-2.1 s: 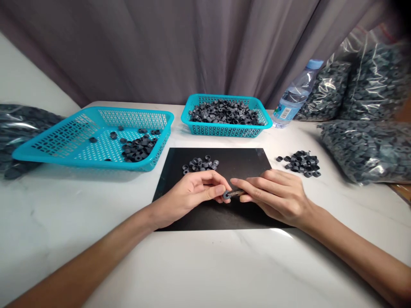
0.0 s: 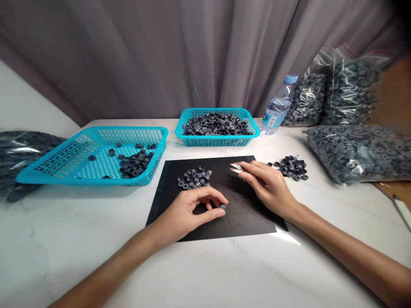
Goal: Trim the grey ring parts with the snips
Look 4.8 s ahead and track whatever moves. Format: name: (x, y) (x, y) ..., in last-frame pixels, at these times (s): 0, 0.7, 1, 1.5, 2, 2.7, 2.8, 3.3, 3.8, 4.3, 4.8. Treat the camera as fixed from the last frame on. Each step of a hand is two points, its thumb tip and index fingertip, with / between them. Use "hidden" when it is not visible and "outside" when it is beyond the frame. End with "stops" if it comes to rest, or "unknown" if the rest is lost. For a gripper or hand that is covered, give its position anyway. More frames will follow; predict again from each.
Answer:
small metal snips: (240, 169) (236, 172) (236, 173) (233, 174) (232, 177) (231, 182) stops
grey ring part: (222, 207) (227, 210) (229, 210) (142, 150) hidden hidden hidden hidden hidden hidden hidden
left hand: (225, 211)/(227, 206) (225, 215)/(236, 200) (230, 216)/(233, 199) (144, 150)/(144, 142) (128, 158)/(131, 155) (176, 178)/(183, 168) (173, 176)/(181, 172) (180, 172)/(183, 173) (177, 180)/(177, 184) (179, 174)/(183, 178) (213, 196)/(217, 190)
right hand: (242, 175)/(234, 166) (240, 179)/(232, 170) (240, 180)/(232, 171) (237, 181)/(230, 173) (234, 184)/(229, 175) (232, 186)/(227, 180) (232, 186)/(227, 180) (233, 187)/(227, 180) (232, 189)/(226, 182) (232, 190)/(226, 184) (233, 189)/(227, 185)

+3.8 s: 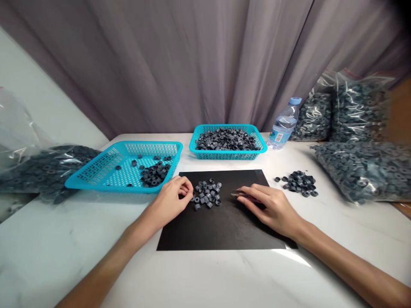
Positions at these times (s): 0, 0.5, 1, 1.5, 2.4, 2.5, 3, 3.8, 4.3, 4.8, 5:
grey ring part: hidden hidden (223, 201) (226, 205) (228, 209) (229, 209) (226, 205) (202, 181) hidden hidden hidden
left hand: (192, 189)/(192, 193) (195, 184)/(197, 187) (225, 206)/(228, 201) (229, 211)/(232, 202) (233, 215)/(234, 208) (233, 213)/(233, 208) (229, 204)/(233, 199) (205, 184)/(201, 181) (148, 166)/(155, 157) (218, 193)/(217, 181) (220, 193)/(216, 186)
right hand: (243, 200)/(236, 193) (243, 201)/(237, 195) (243, 201)/(237, 196) (244, 200)/(238, 197) (244, 196)/(244, 190) (243, 197)/(243, 190) (245, 194)/(243, 187) (249, 198)/(241, 194) stops

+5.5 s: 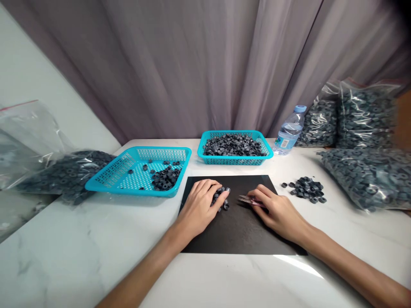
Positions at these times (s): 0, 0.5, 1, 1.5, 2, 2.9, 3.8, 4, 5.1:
small metal snips: (249, 200) (248, 200) (249, 199) (250, 199) (251, 199) (253, 201) (251, 209) stops
grey ring part: hidden (226, 189) (230, 193) (239, 200) (242, 204) (237, 204) (241, 209) stops
left hand: (226, 193)/(226, 191) (225, 192)/(225, 182) (233, 196)/(230, 191) (242, 207)/(242, 194) (243, 209)/(244, 201) (243, 211)/(237, 202) (243, 213)/(239, 211) stops
right hand: (254, 201)/(248, 201) (253, 201)/(248, 200) (253, 201)/(248, 199) (254, 200)/(249, 198) (254, 200)/(249, 198) (257, 206)/(245, 196) (258, 215)/(246, 199) stops

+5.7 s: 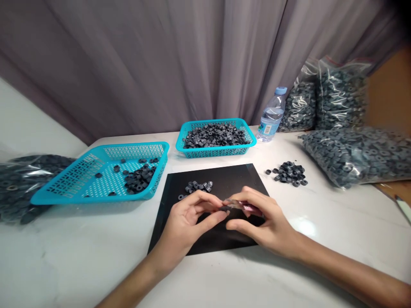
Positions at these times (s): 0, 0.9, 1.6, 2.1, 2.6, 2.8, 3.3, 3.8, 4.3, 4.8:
small metal snips: (239, 205) (269, 170) (243, 194) (245, 198) (247, 212) (243, 205) (238, 197) (233, 197) (225, 214) (222, 237)
grey ring part: hidden (186, 211) (204, 213) (220, 214) (225, 222) (225, 223) (224, 222) (226, 221) (196, 188) (151, 170)
left hand: (225, 214)/(221, 208) (195, 212)/(186, 212) (222, 209)/(217, 216) (221, 204)/(219, 217) (232, 226)/(227, 224) (232, 230)/(228, 226) (229, 228)/(229, 223) (235, 230)/(232, 222) (198, 190)/(199, 188) (153, 175)/(155, 174)
right hand: (230, 220)/(227, 208) (274, 171)/(276, 173) (243, 197)/(237, 190) (238, 201)/(236, 200) (238, 213)/(233, 216) (237, 207)/(230, 208) (235, 200)/(230, 202) (234, 201)/(226, 202) (228, 215)/(213, 204) (228, 232)/(205, 222)

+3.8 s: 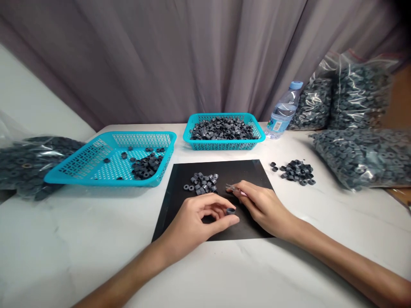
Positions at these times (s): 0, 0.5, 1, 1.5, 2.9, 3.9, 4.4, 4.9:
small metal snips: (236, 190) (228, 205) (224, 227) (227, 219) (260, 175) (260, 178) (257, 182) (256, 182)
grey ring part: (230, 211) (203, 176) (157, 158) hidden hidden hidden hidden hidden
grey ring part: hidden hidden (203, 200) (209, 200) (217, 192) stops
left hand: (238, 221)/(235, 213) (205, 178)/(205, 177) (158, 162)/(160, 161) (156, 151)/(158, 153) (219, 197)/(222, 189) (218, 188)/(215, 196) (215, 185)/(216, 194) (215, 184)/(220, 185)
right hand: (238, 194)/(230, 195) (231, 206)/(216, 195) (230, 223)/(208, 212) (231, 219)/(211, 208) (244, 178)/(257, 188) (244, 180)/(257, 191) (242, 184)/(255, 194) (240, 185)/(254, 195)

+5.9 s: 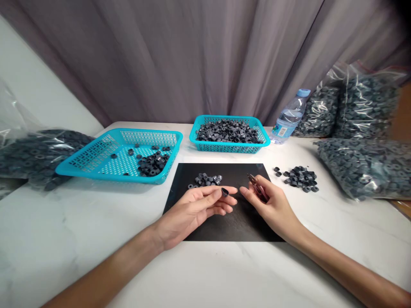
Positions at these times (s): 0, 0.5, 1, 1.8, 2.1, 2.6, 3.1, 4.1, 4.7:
grey ring part: (224, 193) (225, 193) (223, 191) (225, 189) (228, 191) (226, 189) (225, 192) hidden (153, 154)
left hand: (225, 189)/(236, 190) (228, 193)/(234, 192) (227, 193)/(229, 184) (224, 187)/(234, 191) (227, 190)/(236, 192) (226, 189)/(232, 189) (225, 184)/(230, 198) (176, 159)/(178, 163) (153, 156)/(153, 151)

